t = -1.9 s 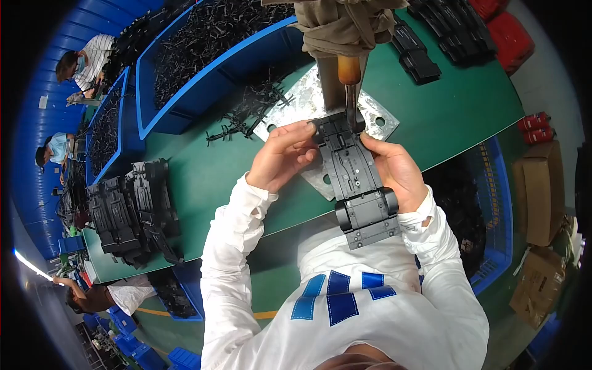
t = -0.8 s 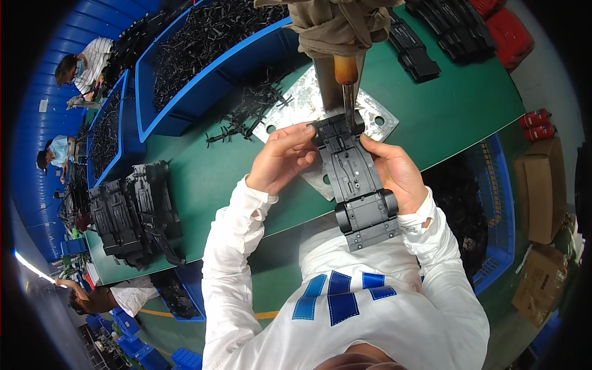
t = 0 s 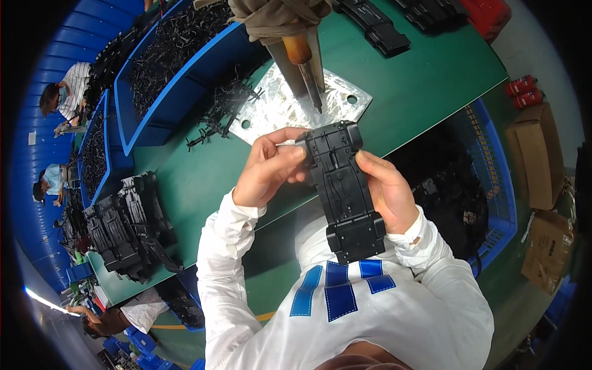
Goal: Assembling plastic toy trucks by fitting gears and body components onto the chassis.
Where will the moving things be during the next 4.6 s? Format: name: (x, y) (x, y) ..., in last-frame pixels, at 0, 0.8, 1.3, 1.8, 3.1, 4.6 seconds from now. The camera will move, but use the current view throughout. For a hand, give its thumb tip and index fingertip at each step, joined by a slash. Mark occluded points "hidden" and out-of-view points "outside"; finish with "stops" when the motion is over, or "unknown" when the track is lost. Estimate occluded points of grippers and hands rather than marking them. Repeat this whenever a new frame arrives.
black plastic truck chassis: (343, 191) (368, 267) (387, 310) (382, 321) (396, 294) (347, 292)
left hand: (302, 151)/(311, 137) (331, 316)/(314, 247) (355, 348)/(351, 304) (349, 356)/(355, 321) (357, 340)/(353, 291) (312, 323)/(307, 285)
right hand: (360, 155)/(337, 154) (395, 255)/(370, 246) (415, 292)/(397, 300) (408, 299)/(397, 310) (418, 287)/(404, 285) (382, 284)/(359, 278)

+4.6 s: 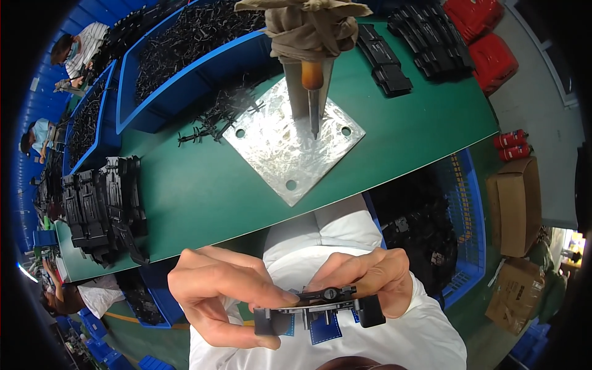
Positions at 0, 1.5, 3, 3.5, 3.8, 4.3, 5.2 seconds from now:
black plastic truck chassis: (319, 308) (283, 247) (287, 252) (296, 232) (289, 230) (254, 228) (97, 193)
left hand: (282, 334)/(284, 296) (239, 227)/(249, 202) (246, 231)/(254, 204) (264, 237)/(265, 212) (286, 283)/(299, 234) (236, 276)/(247, 242) (106, 194)/(91, 198)
right hand: (352, 306)/(331, 297) (302, 217)/(280, 217) (308, 220)/(283, 217) (311, 222)/(300, 203) (303, 212)/(293, 196) (273, 215)/(260, 198) (291, 213)/(280, 210)

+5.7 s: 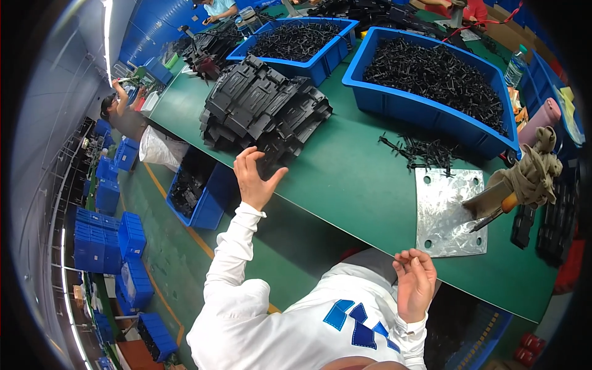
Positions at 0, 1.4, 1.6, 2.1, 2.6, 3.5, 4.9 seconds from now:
black plastic truck chassis: (273, 154) (272, 93) (277, 94) (279, 102) stops
black plastic truck chassis: (524, 226) (524, 226) (524, 226) (524, 226) (521, 193) (471, 311) (431, 285)
small black plastic axle piece: (390, 144) (390, 144) (390, 144) (390, 144) (390, 144) (385, 152) (416, 238)
left hand: (283, 167)/(262, 155) (282, 101)/(261, 90) (284, 106)/(265, 95) (274, 123)/(261, 108) (330, 157)/(328, 143) (388, 158)/(382, 152) (408, 242)/(411, 238)

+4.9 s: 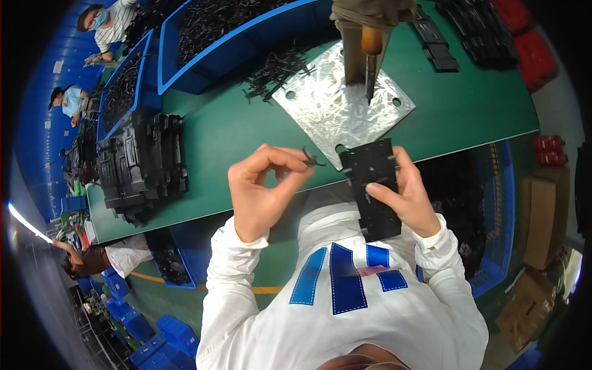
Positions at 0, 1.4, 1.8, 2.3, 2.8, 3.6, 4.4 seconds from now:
black plastic truck chassis: (374, 188) (352, 197) (357, 199) (363, 199) (365, 202) (366, 200) (364, 209)
small black plastic axle piece: (311, 161) (346, 184) (351, 190) (358, 197) (356, 199) (356, 200) (351, 216)
left hand: (305, 171)/(301, 167) (326, 202)/(349, 186) (329, 222)/(358, 198) (338, 212)/(354, 203) (338, 205)/(340, 192) (345, 206)/(336, 177) (350, 226)/(340, 193)
right hand: (370, 187)/(374, 153) (354, 194)/(354, 167) (362, 183)/(360, 178) (373, 181)/(370, 179) (375, 181)/(374, 179) (369, 186)/(375, 178) (367, 203)/(371, 188)

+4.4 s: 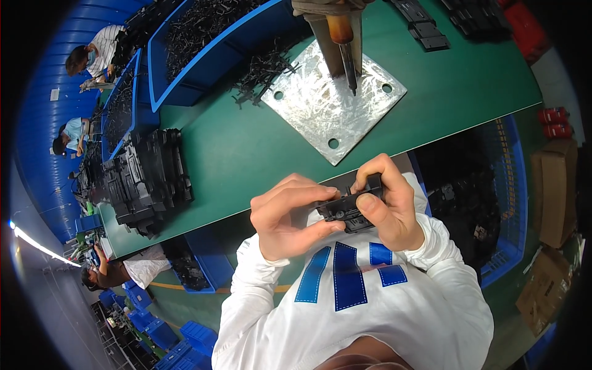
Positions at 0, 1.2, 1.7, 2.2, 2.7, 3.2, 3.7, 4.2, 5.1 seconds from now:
black plastic truck chassis: (352, 205) (343, 185) (344, 184) (349, 182) (358, 174) (392, 161) (384, 158) (382, 161) (381, 163)
left hand: (344, 222)/(329, 190) (330, 197)/(315, 178) (331, 190)/(317, 172) (335, 194)/(323, 171) (339, 177)/(334, 157) (287, 65)/(286, 61) (339, 122)/(334, 101) (332, 121)/(318, 123) (329, 123)/(316, 123)
right hand: (357, 198)/(361, 181) (339, 197)/(356, 141) (338, 201)/(331, 189) (351, 201)/(331, 181) (356, 187)/(349, 154) (400, 116)/(368, 117) (388, 111)/(350, 113) (383, 113)/(347, 113) (381, 112)/(344, 112)

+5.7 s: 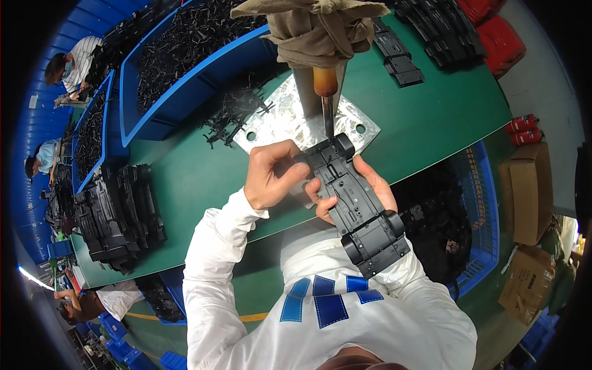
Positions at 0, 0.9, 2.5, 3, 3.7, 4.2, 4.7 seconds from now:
left hand: (302, 168)/(290, 167) (301, 167)/(290, 166) (299, 168)/(291, 167) (301, 167)/(290, 166) (307, 170)/(298, 166) (317, 169)/(312, 147) (320, 168)/(313, 146)
right hand: (355, 154)/(318, 157) (354, 155)/(318, 156) (353, 155)/(317, 155) (355, 155)/(319, 156) (360, 153)/(323, 156) (371, 150)/(335, 154) (375, 150)/(338, 150)

